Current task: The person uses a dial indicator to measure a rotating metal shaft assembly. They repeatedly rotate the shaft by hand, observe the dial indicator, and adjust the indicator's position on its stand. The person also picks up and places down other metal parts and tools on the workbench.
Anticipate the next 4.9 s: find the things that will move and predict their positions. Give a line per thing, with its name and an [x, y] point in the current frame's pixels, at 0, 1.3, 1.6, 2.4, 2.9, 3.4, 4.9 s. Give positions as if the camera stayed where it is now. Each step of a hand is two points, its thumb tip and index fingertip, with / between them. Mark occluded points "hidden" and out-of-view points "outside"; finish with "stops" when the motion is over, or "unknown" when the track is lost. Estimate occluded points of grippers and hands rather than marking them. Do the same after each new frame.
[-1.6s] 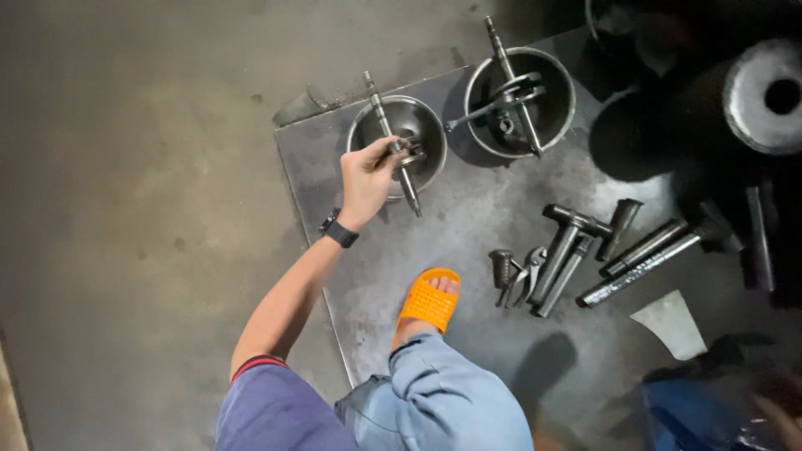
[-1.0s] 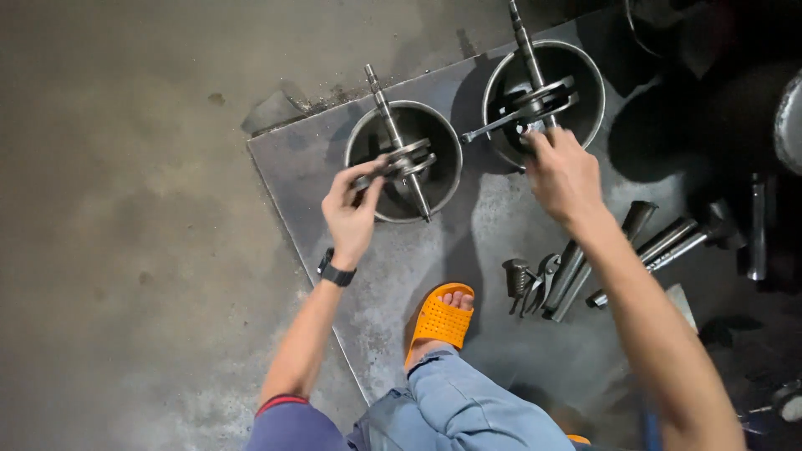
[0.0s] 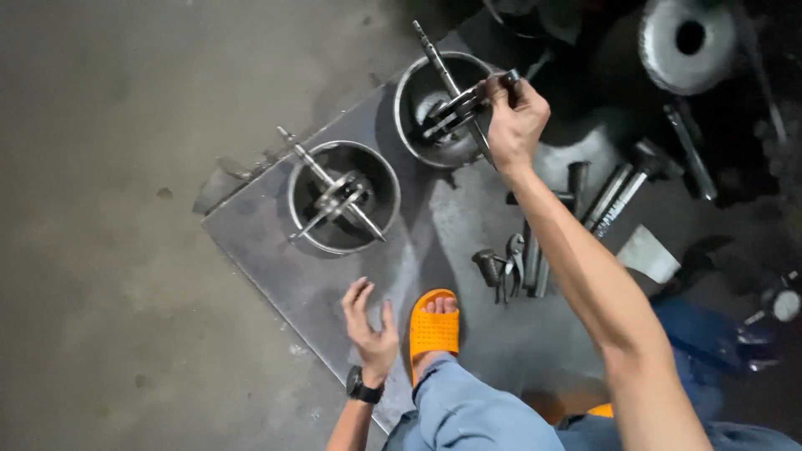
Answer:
steel crankshaft with connecting rod: [460, 106] outside outside outside [738, 354] [733, 356] [757, 363]
left hand: [382, 299]/[371, 284] outside [782, 364]/[780, 363] [757, 345]/[745, 341] [653, 347]/[638, 339] [648, 347]/[637, 343] [755, 303]/[756, 298]
right hand: [497, 71]/[492, 81] outside outside outside [801, 401]/[775, 404] [765, 396]/[772, 390] [753, 396]/[746, 396]

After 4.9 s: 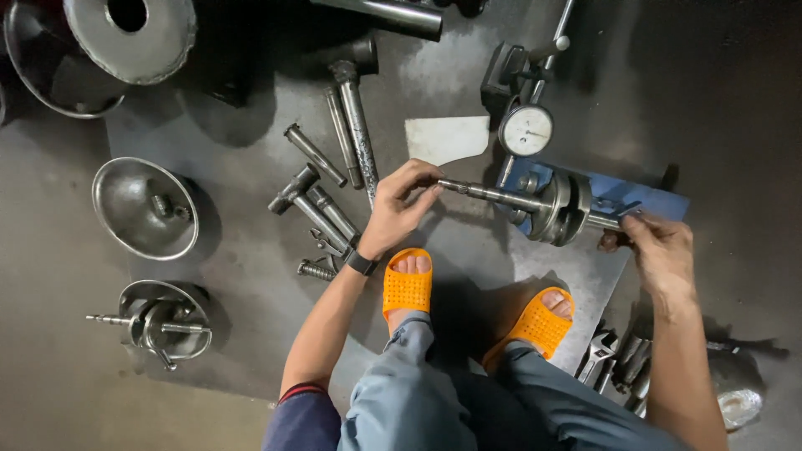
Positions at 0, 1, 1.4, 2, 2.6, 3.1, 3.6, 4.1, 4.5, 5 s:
dial indicator on magnetic stand: [525, 113] [525, 113] [525, 113] [523, 115] [509, 116] [469, 112] [466, 115] [466, 114] [466, 115] [466, 106]
left hand: [441, 188]/[443, 179] [403, 203]/[406, 195] [416, 204]/[418, 198] [495, 126]/[489, 44] [481, 96]/[484, 32] [459, 92]/[448, 31] [443, 93]/[449, 32] [458, 95]/[449, 33] [449, 93]/[450, 33] [470, 122]/[435, 43]
right hand: [624, 222]/[617, 226] [615, 234]/[618, 221] [607, 242]/[621, 210] [611, 240]/[620, 215] [652, 231]/[626, 219] [640, 221]/[623, 224] [626, 233]/[616, 216] [617, 236]/[617, 227] [639, 227]/[613, 224] [619, 236]/[621, 223]

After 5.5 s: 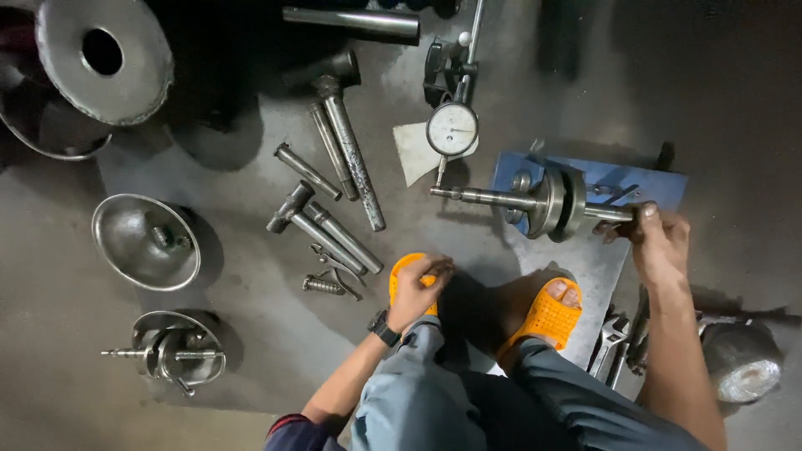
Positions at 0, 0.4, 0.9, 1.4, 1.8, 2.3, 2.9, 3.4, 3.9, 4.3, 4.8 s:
left hand: [448, 271]/[452, 263] [451, 271]/[455, 263] [451, 265]/[455, 261] [450, 264]/[455, 259] [450, 263]/[455, 258] [450, 263]/[455, 258] [451, 263]/[455, 257] [451, 262]/[457, 257] [451, 261]/[457, 255] [452, 260]/[458, 254] [456, 251]/[461, 245]
right hand: [640, 202]/[618, 219] [616, 226]/[618, 212] [628, 205]/[616, 218] [631, 221]/[624, 201] [627, 211]/[621, 215] [628, 219]/[623, 201] [615, 223]/[619, 208] [629, 209]/[618, 207] [611, 224]/[618, 208] [614, 223]/[619, 208] [620, 203]/[630, 205]

